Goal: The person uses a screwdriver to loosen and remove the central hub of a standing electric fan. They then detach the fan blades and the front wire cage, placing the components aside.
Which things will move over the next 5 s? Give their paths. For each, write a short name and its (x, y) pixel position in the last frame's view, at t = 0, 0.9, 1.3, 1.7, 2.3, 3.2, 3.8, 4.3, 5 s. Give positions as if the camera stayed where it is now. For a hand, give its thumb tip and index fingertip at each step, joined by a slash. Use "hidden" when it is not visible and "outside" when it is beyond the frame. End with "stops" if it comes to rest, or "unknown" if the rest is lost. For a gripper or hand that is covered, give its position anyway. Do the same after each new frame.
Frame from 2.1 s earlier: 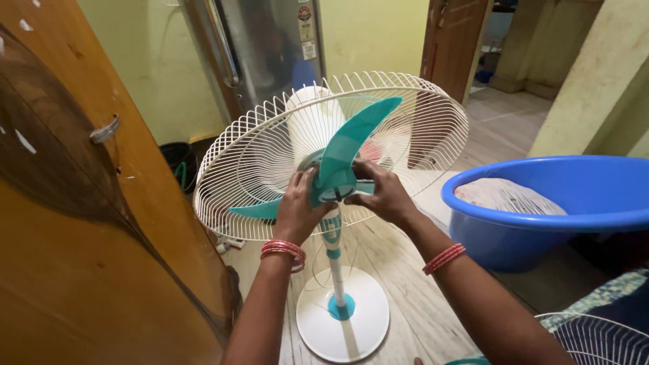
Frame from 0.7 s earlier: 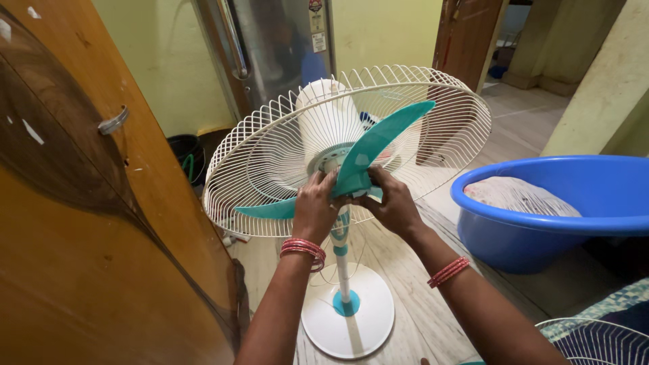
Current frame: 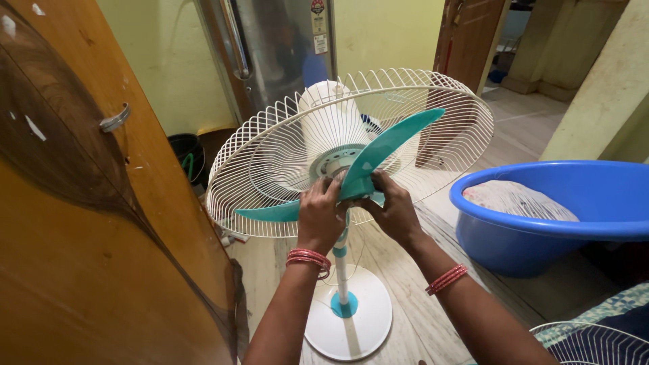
teal three-blade fan propeller: (355, 185) (359, 186) (359, 186) (357, 188) (356, 187) (351, 193) (354, 194) (352, 216) (392, 230)
left hand: (346, 202)/(342, 170) (356, 202)/(348, 170) (355, 203)/(348, 171) (358, 208)/(353, 179) (366, 197)/(348, 197) (332, 153)/(336, 161) (340, 155)/(352, 177) (344, 164)/(347, 180) (332, 186)/(333, 175)
right hand: (357, 201)/(366, 175) (358, 201)/(369, 174) (359, 202)/(369, 172) (359, 203)/(364, 175) (361, 204)/(364, 176) (361, 205)/(362, 180) (364, 208)/(365, 182) (364, 226)/(360, 200) (402, 238)/(404, 219)

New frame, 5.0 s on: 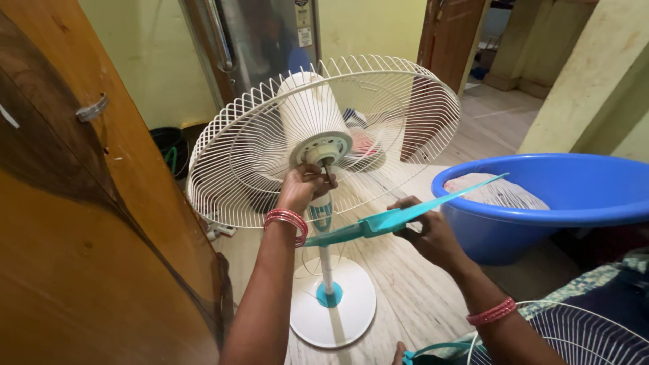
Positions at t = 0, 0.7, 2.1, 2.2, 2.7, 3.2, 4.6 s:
teal three-blade fan propeller: (381, 223) (453, 253) (589, 350) (600, 356) outside outside outside
left hand: (322, 180)/(323, 169) (318, 170)/(321, 168) (486, 273)/(475, 256) (505, 285)/(492, 259) (509, 286)/(510, 281) (503, 315)/(498, 298) (454, 306)/(454, 295)
right hand: (390, 231)/(393, 212) (471, 259)/(473, 245) outside outside outside outside outside

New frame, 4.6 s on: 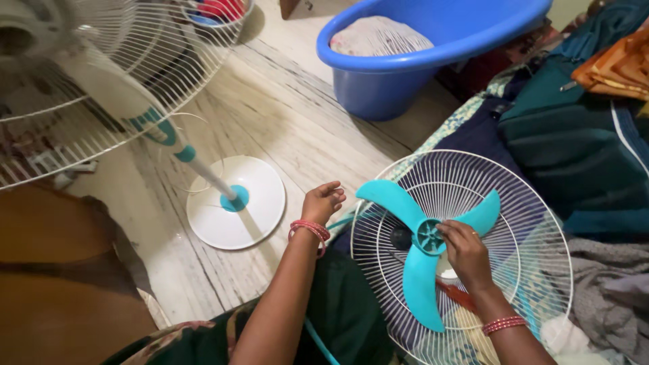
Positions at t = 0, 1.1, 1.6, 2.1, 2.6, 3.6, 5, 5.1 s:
left hand: (338, 195)/(340, 183) (59, 98)/(72, 87) (20, 79)/(90, 82) outside/(76, 70) (1, 72)/(73, 72) (7, 74)/(75, 76) outside outside
right hand: (443, 236)/(439, 226) (136, 125)/(125, 101) (77, 62)/(104, 63) (38, 60)/(107, 55) (16, 73)/(91, 56) outside/(64, 48) (16, 73)/(78, 57) outside/(52, 50)

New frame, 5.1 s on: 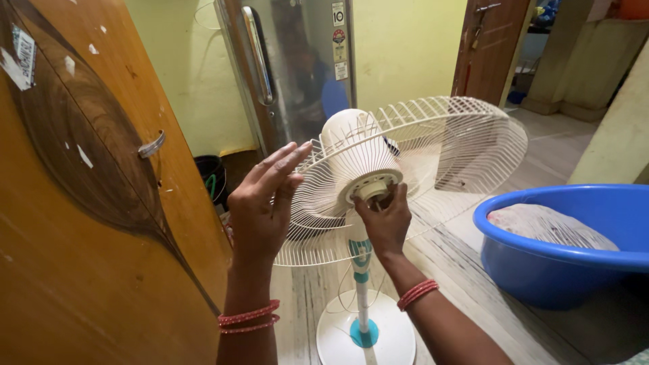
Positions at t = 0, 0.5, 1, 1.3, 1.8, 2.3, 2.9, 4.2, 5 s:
left hand: (299, 172)/(302, 146) (300, 192)/(301, 154) (299, 191)/(300, 156) stops
right hand: (352, 196)/(382, 188) (363, 196)/(389, 187) (366, 192)/(390, 188) (364, 193)/(388, 188) (361, 195)/(387, 186) stops

